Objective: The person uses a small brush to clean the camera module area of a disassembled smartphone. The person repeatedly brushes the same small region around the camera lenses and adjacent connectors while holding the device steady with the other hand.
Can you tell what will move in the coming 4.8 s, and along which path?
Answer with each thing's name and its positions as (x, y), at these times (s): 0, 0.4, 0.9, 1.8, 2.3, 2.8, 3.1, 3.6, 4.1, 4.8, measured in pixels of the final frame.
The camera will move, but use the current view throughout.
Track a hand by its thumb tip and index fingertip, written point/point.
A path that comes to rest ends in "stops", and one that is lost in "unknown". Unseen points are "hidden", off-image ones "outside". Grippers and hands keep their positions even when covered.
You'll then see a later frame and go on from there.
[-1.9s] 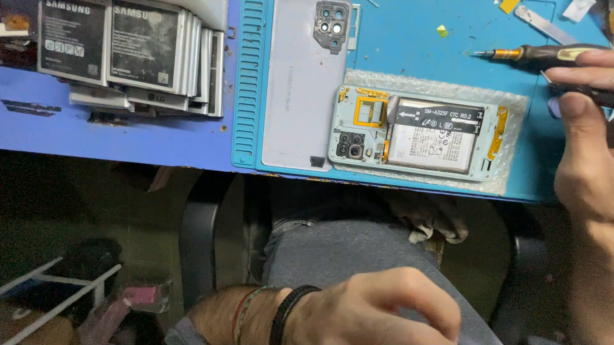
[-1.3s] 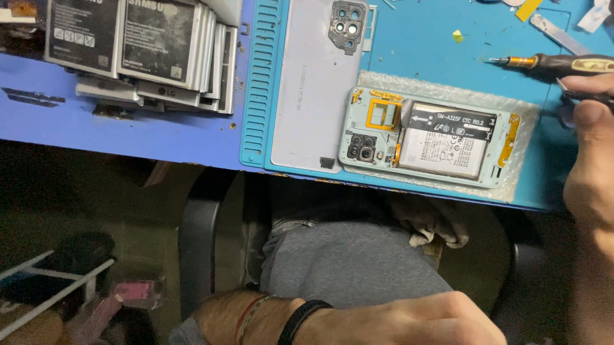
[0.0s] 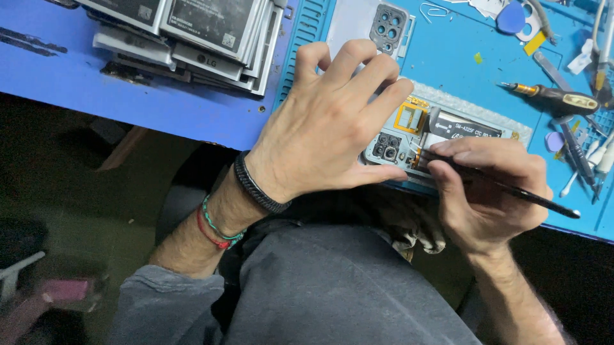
thin black metal-tipped hand tool: (499, 185) (484, 188) (483, 192) (483, 195) (486, 194) (483, 184) stops
right hand: (439, 155)/(470, 156) (424, 156)/(445, 163) (422, 160)/(444, 166) (423, 160)/(434, 176) (425, 157)/(437, 177) (426, 156)/(444, 176) (424, 152)/(447, 174) (432, 150)/(444, 171) (433, 149)/(449, 181) (430, 149)/(447, 181)

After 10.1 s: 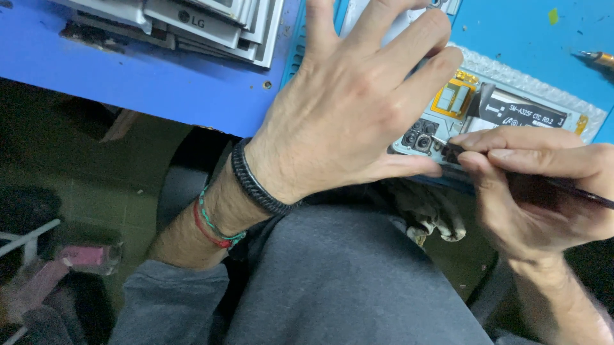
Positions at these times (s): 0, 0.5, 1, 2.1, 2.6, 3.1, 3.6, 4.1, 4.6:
thin black metal-tipped hand tool: (539, 178) (539, 178) (543, 176) (541, 177) (545, 177) (544, 175) (550, 172) stops
right hand: (473, 133)/(485, 167) (472, 133)/(488, 167) (477, 132)/(485, 162) (474, 132)/(478, 161) (476, 132)/(481, 165) (480, 127)/(477, 151) (478, 129)/(481, 154) (480, 131)/(487, 155) (477, 130)/(482, 157)

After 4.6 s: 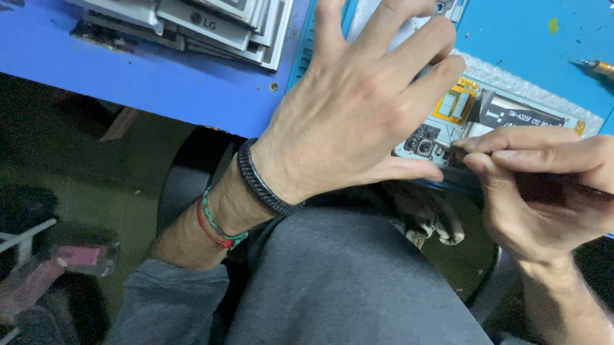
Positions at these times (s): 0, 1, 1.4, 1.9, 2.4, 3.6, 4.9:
thin black metal-tipped hand tool: (549, 176) (544, 184) (544, 184) (539, 194) (543, 188) (534, 207) (537, 201)
right hand: (476, 134)/(481, 161) (476, 140)/(484, 153) (475, 139)/(479, 155) (471, 146)/(480, 183) (476, 142)/(488, 161) (472, 151)/(475, 188) (471, 152)/(482, 190)

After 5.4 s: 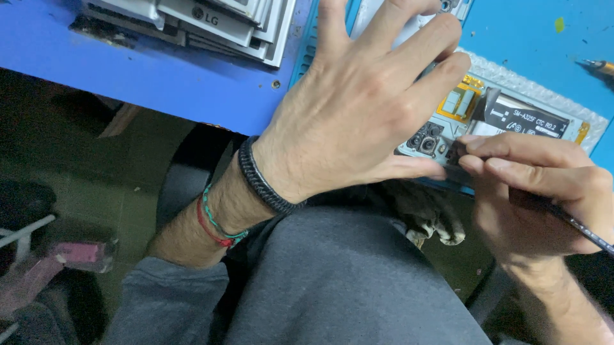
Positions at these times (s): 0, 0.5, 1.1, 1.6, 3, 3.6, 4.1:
right hand: (473, 143)/(476, 182) (476, 143)/(478, 162) (476, 147)/(492, 180) (482, 143)/(482, 163) (477, 149)/(491, 190) stops

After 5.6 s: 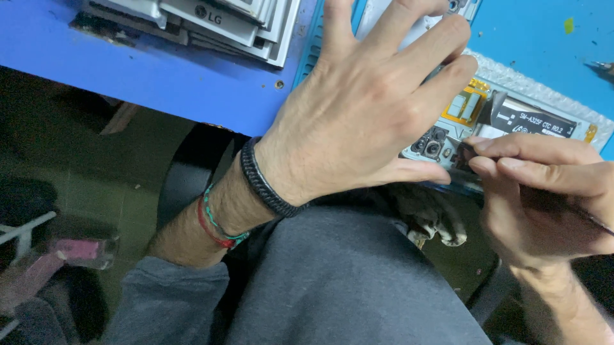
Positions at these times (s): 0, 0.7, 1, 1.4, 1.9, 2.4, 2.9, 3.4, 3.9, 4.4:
thin black metal-tipped hand tool: (552, 196) (556, 189) (555, 186) (555, 185) (559, 185) (553, 188) (557, 179) (557, 177) (561, 177) (563, 183)
right hand: (482, 146)/(482, 155) (486, 141)/(486, 155) (477, 138)/(478, 158) (486, 137)/(488, 167) (487, 141)/(504, 167) (485, 138)/(494, 154) (483, 146)/(521, 162) (486, 140)/(511, 170) (491, 141)/(520, 172) (504, 148)/(532, 174)

